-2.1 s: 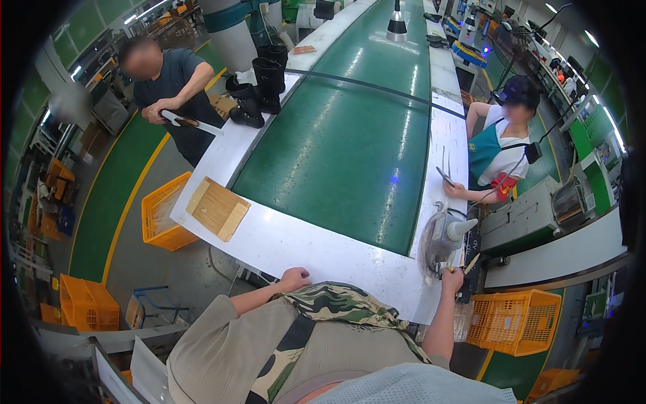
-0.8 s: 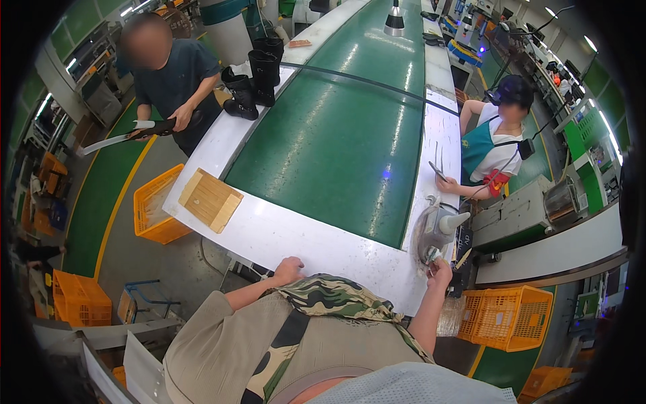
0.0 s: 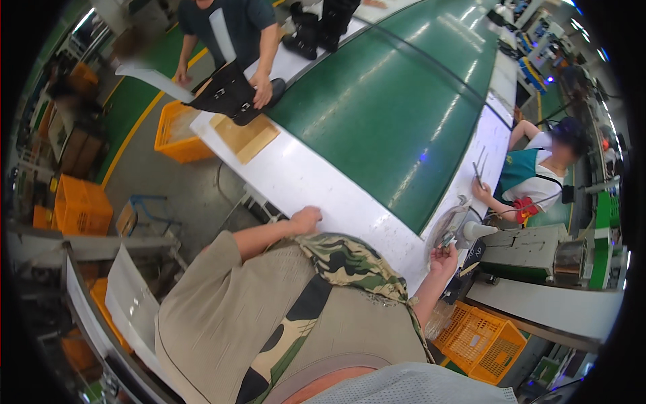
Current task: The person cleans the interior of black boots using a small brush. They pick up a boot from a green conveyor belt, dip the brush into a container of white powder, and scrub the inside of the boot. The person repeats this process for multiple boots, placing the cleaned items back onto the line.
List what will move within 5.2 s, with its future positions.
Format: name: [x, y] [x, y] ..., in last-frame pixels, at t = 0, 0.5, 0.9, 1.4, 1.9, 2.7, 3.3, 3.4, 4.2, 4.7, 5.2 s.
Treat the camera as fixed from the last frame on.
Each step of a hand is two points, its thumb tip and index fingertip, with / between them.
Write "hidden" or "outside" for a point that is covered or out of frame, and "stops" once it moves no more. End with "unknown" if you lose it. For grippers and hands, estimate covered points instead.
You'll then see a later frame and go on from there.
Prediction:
black buckled boot: [234, 95] [234, 95] [265, 145] [240, 131] [273, 141] [283, 136] [283, 220] [283, 226] [270, 220] [266, 227] [271, 221]
small wooden-handled brush: [446, 244] [442, 242] [438, 243] [433, 245] [425, 226] [404, 136] [359, 172] [353, 181] [313, 213] [290, 238] [295, 228]
left hand: [316, 231]/[317, 220] [305, 159]/[311, 149] [270, 152]/[274, 138] [272, 153]/[269, 141] [296, 140]/[299, 120] [320, 169]/[327, 140] [299, 217]/[296, 190] [305, 230]/[296, 202] [290, 233]/[269, 208] [280, 236]/[261, 214] [280, 234]/[266, 218]
right hand: [452, 245]/[448, 245] [448, 244]/[446, 243] [443, 245]/[441, 244] [438, 249]/[437, 249] [432, 225]/[431, 227] [409, 138]/[411, 139] [358, 171]/[364, 167] [353, 179]/[359, 174] [308, 214]/[318, 206] [290, 242]/[296, 231] [292, 231]/[298, 221]

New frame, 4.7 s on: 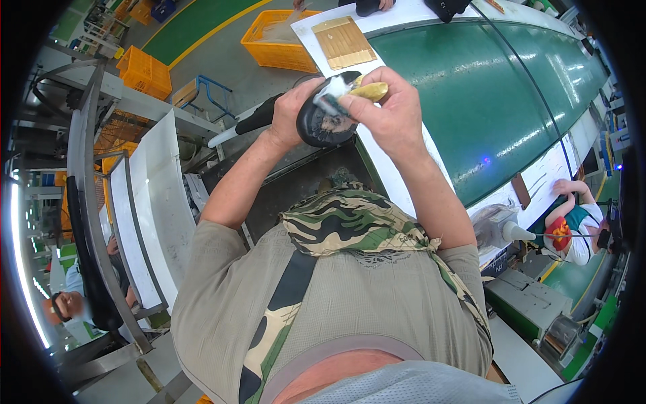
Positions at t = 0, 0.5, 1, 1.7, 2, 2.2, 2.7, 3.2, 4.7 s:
black buckled boot: [321, 116] [326, 114] [331, 128] [318, 141] [320, 142] [323, 144] [331, 146] [334, 147] [336, 173]
small wooden-handled brush: [348, 95] [358, 90] [358, 67] [350, 72] [349, 65] [356, 88] [360, 74] [367, 96] [376, 159]
left hand: [334, 115]/[325, 83] [335, 114]/[329, 89] [318, 149]/[331, 124] [309, 161]/[334, 136] [309, 153]/[340, 131] [312, 154]/[345, 136] [320, 153]/[352, 135] [326, 145]/[355, 130] [355, 153]/[365, 155]
right hand: [347, 97]/[357, 93] [353, 90]/[363, 86] [355, 73]/[367, 68] [352, 75]/[365, 71] [351, 72]/[363, 67] [358, 92]/[371, 86] [359, 78]/[372, 75] [367, 102]/[379, 100] [376, 164]/[387, 156]

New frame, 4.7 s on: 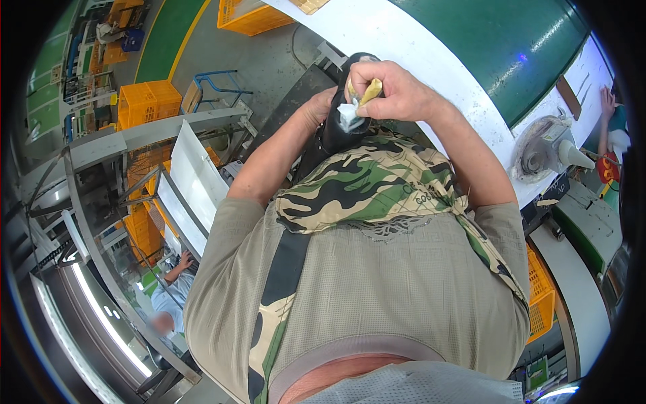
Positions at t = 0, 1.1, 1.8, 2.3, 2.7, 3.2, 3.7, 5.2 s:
black buckled boot: [338, 126] [341, 124] [320, 101] [307, 106] [255, 139] [186, 205] [188, 259] [221, 268]
small wooden-handled brush: [358, 106] [354, 93] [335, 80] [319, 91] [324, 61] [319, 67] [326, 61] [404, 67]
left hand: [347, 99]/[367, 94] [371, 100]/[376, 109] [316, 91]/[338, 77] [302, 102]/[321, 79] [239, 129]/[250, 103] [162, 215]/[162, 211] [197, 291]/[191, 282] [233, 117]/[237, 115]
right hand: [360, 112]/[370, 97] [358, 94]/[365, 85] [333, 82]/[342, 74] [318, 92]/[325, 85] [320, 56]/[327, 49] [316, 64]/[322, 55] [322, 56]/[328, 51] [400, 56]/[408, 61]

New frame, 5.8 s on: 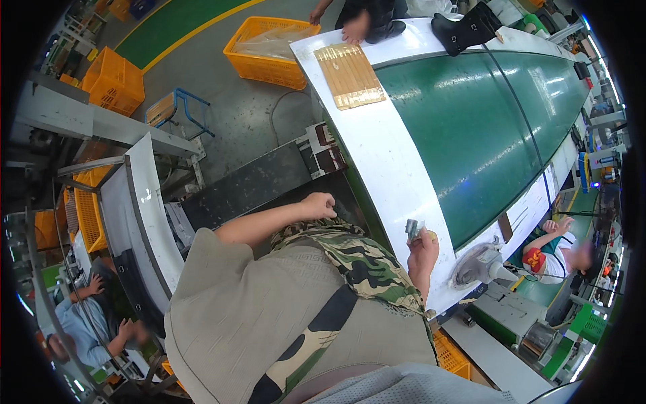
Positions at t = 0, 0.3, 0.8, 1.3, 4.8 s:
small wooden-handled brush: [418, 230] [423, 226] [435, 226] [448, 232] hidden
left hand: [334, 217]/[331, 206] [348, 228]/[345, 217] [362, 234]/[359, 223] [378, 238]/[375, 227] [433, 199]/[431, 190]
right hand: [425, 228]/[423, 231] [430, 224]/[429, 227] [443, 224]/[442, 227] [454, 230]/[454, 233] unknown

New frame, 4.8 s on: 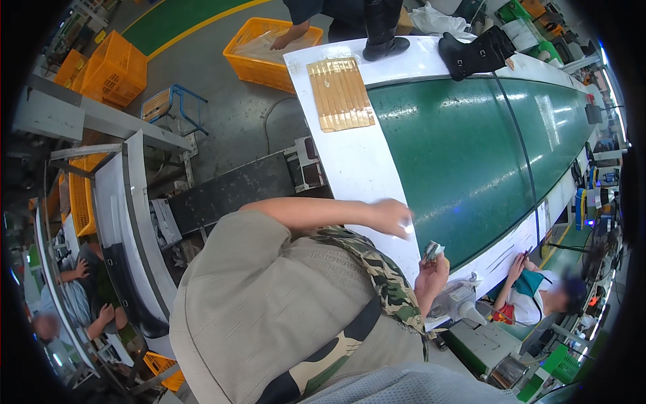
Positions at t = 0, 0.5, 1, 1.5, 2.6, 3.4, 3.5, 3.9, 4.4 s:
small wooden-handled brush: hidden [436, 250] [436, 255] [435, 258] [425, 264] [430, 262] stops
left hand: [403, 242]/[405, 231] [346, 231]/[351, 217] [347, 228]/[351, 216] [347, 228]/[351, 217] [358, 217]/[348, 217] [362, 214]/[353, 215] stops

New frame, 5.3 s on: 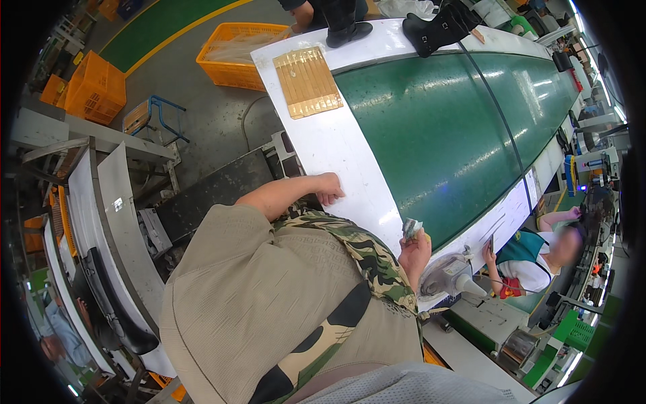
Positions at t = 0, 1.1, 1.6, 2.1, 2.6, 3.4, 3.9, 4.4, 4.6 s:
small wooden-handled brush: [414, 229] [413, 229] [413, 228] [412, 228] [410, 222] [402, 215] stops
left hand: [343, 196]/[334, 199] [342, 196]/[334, 199] [343, 196]/[334, 199] [343, 196]/[334, 199] [342, 196]/[334, 199] [330, 199]/[333, 186] [319, 200]/[329, 180] stops
right hand: [423, 229]/[419, 231] [422, 229]/[419, 230] [421, 228]/[418, 230] [421, 227]/[417, 228] [420, 221]/[416, 223] [412, 213]/[410, 215] stops

